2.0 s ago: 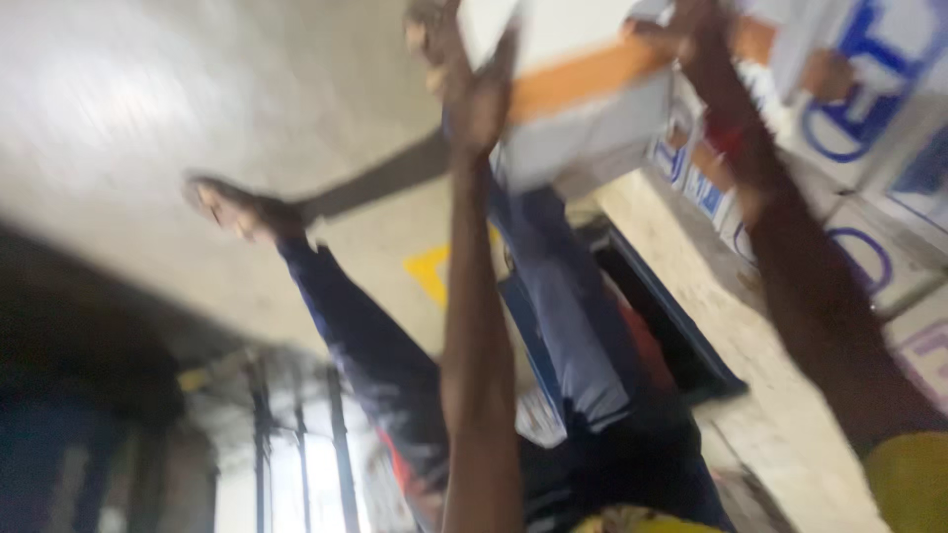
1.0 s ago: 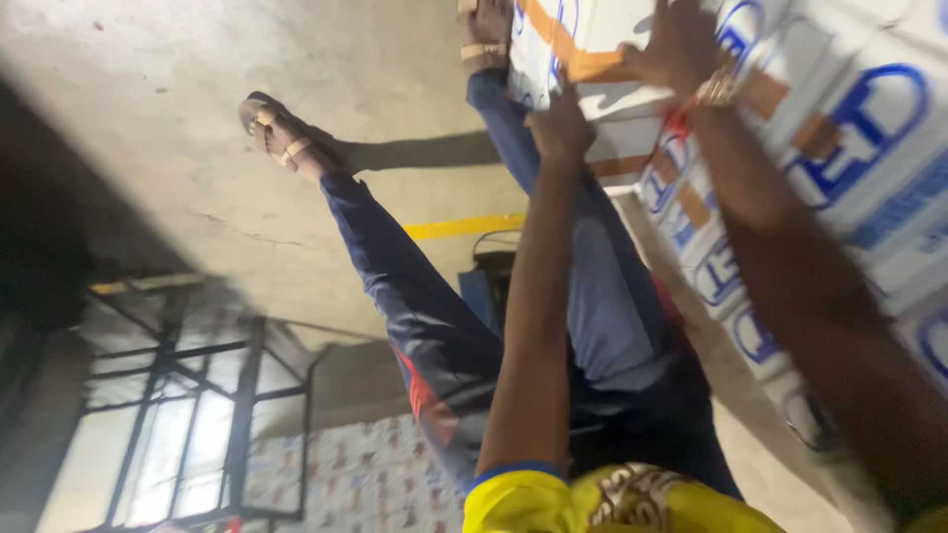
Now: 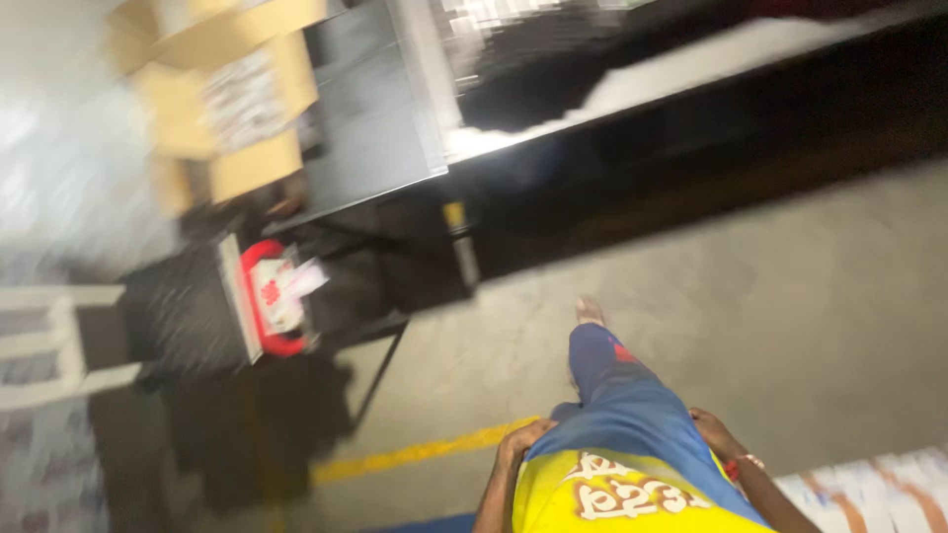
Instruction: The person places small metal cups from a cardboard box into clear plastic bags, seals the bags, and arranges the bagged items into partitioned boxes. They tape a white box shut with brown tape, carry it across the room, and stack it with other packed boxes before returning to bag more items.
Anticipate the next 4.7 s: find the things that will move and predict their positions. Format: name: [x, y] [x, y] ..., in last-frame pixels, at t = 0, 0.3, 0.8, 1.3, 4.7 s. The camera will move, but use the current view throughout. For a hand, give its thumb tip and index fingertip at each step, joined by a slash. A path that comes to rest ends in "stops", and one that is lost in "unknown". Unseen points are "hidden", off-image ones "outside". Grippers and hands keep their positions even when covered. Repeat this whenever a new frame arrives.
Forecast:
white carton with brown inner flaps: [237, 101] [237, 101] [239, 98] [255, 95] [344, 165]
left hand: [579, 441]/[591, 437] [489, 341]/[493, 338] [313, 289]/[321, 292] [269, 182]/[255, 186] unknown
right hand: [667, 406]/[663, 410] [557, 258]/[568, 270] [286, 112]/[315, 127] [289, 128]/[305, 141] [353, 212]/[373, 177]

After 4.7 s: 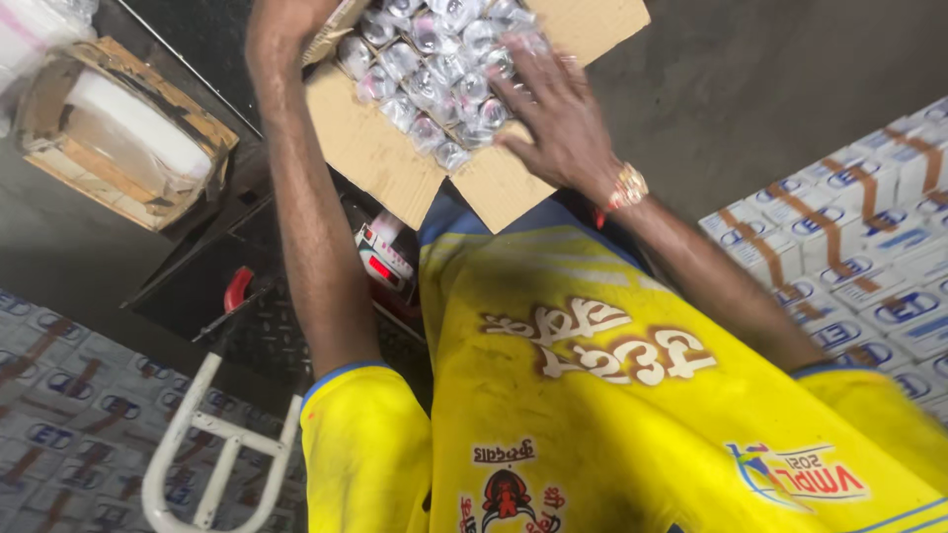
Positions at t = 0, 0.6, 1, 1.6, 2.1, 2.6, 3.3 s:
white carton with brown inner flaps: [437, 74] [464, 51] [443, 42] [474, 4] [475, 22] [465, 21] [452, 20]
brown tape roll: [316, 72] [316, 72] [316, 72] [316, 72] [316, 72] [310, 54] outside
right hand: [485, 150]/[485, 74] [551, 137]/[557, 134] outside outside outside outside [410, 25]/outside

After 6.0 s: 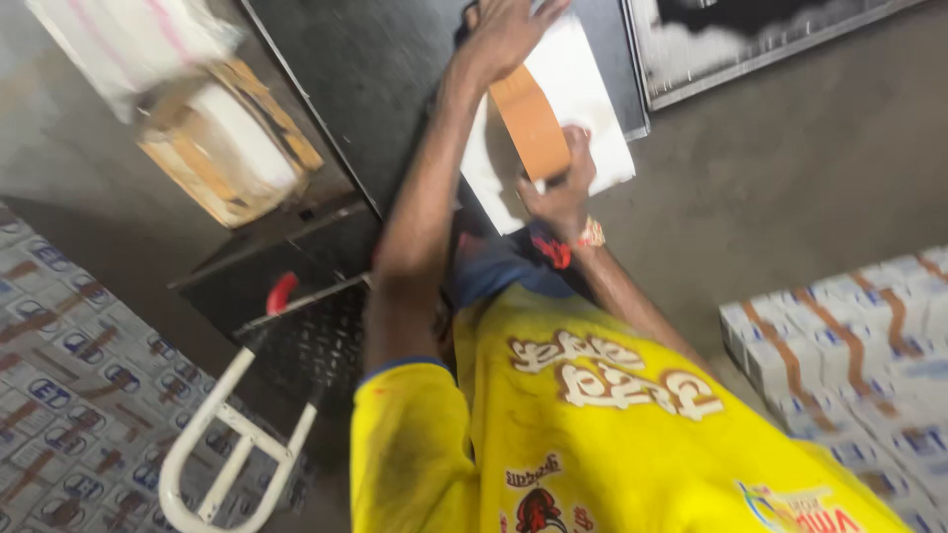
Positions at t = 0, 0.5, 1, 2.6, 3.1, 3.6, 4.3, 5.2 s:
white carton with brown inner flaps: [545, 126] [530, 147] hidden outside [550, 40] [564, 27] [533, 83] [527, 168]
brown tape roll: [481, 22] hidden hidden [536, 133] [518, 171] [499, 210] [411, 161] [411, 161]
right hand: [522, 166]/[548, 134] [545, 210]/[547, 220] [674, 52]/[684, 48] [629, 20]/outside [563, 159]/[508, 162] [624, 153]/[579, 150] [583, 45]/outside [618, 102]/[620, 55]

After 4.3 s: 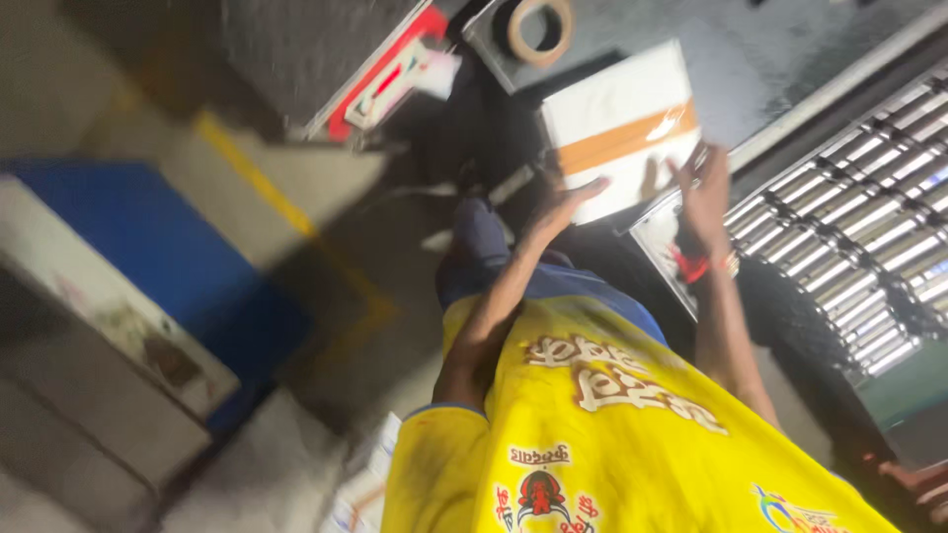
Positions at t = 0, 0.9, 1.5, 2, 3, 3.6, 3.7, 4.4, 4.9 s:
white carton with brown inner flaps: [622, 133] [561, 149] [318, 6] outside outside outside outside outside outside
left hand: [612, 177]/[580, 142] [491, 174]/[490, 163] [317, 95]/[298, 82] [252, 82]/[263, 81] [407, 264]/[405, 268] [394, 288]/[392, 293] [396, 287]/[394, 291] [152, 86]/[161, 79] outside
right hand: [666, 157]/[695, 131] [640, 195]/[652, 191] outside outside [623, 273]/[624, 272] [603, 277]/[611, 274] [605, 276]/[612, 274] [527, 35]/[530, 35] outside

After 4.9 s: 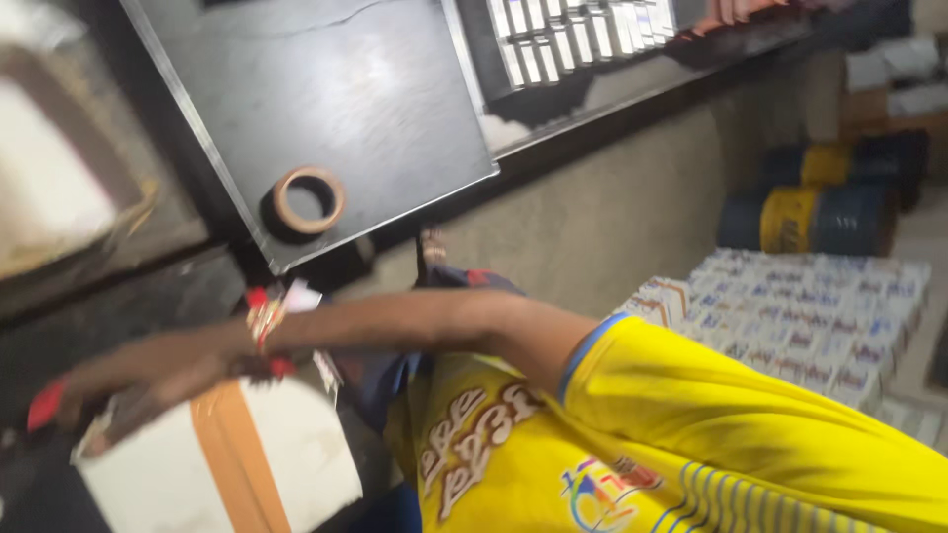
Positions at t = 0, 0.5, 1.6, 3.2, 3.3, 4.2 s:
white carton with brown inner flaps: [222, 459] [255, 434] [678, 349] [641, 364] [637, 366] hidden
left hand: [161, 416]/[119, 421] [266, 324]/[234, 324] [631, 288]/[614, 293] [641, 389]/[631, 376] [648, 365]/[638, 351] [521, 407]/[513, 408]
right hand: [133, 452]/[110, 406] [238, 422]/[197, 373] [700, 367]/[687, 350] unknown

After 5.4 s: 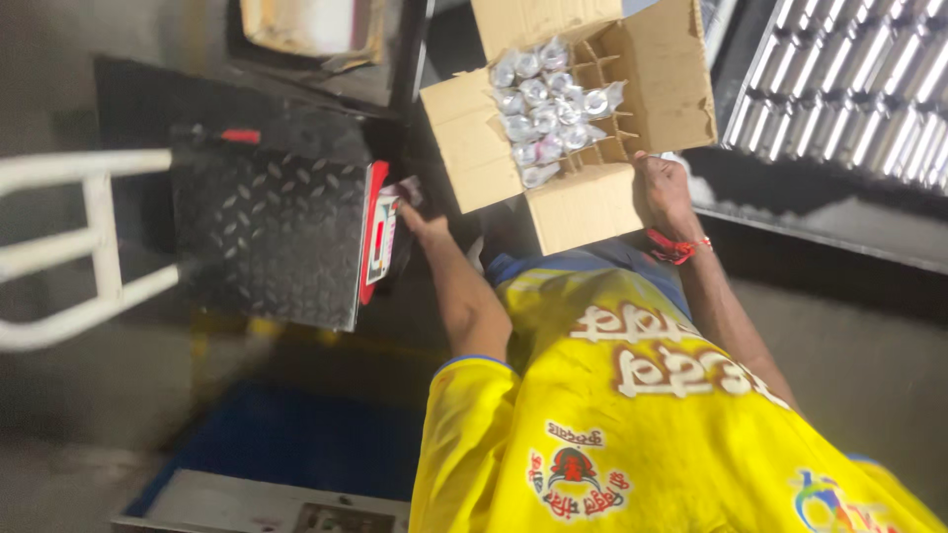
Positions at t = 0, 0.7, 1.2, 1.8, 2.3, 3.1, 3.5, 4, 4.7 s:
partly filled partitioned carton: [570, 107] [653, 120] [618, 130] [625, 138] [608, 127] [649, 112] stops
bundle of clear plastic bags: [406, 192] [439, 248] [451, 113] [547, 80] [531, 78] [646, 158] [633, 121] [694, 141] [553, 44]
left hand: [381, 178]/[398, 158] [456, 220]/[458, 210] [498, 159]/[490, 135] [567, 131]/[558, 134] [550, 129]/[546, 120] [626, 169]/[636, 149] [643, 149]/[637, 125] [689, 163]/[688, 130] [570, 60]/[580, 52]
right hand: [639, 142]/[647, 173] [685, 182]/[717, 153] [659, 168]/[700, 163] [632, 223]/[699, 181] [602, 221]/[650, 176] [705, 101]/[698, 79] [675, 137]/[684, 125] [729, 145]/[749, 127] [931, 131]/[905, 125]

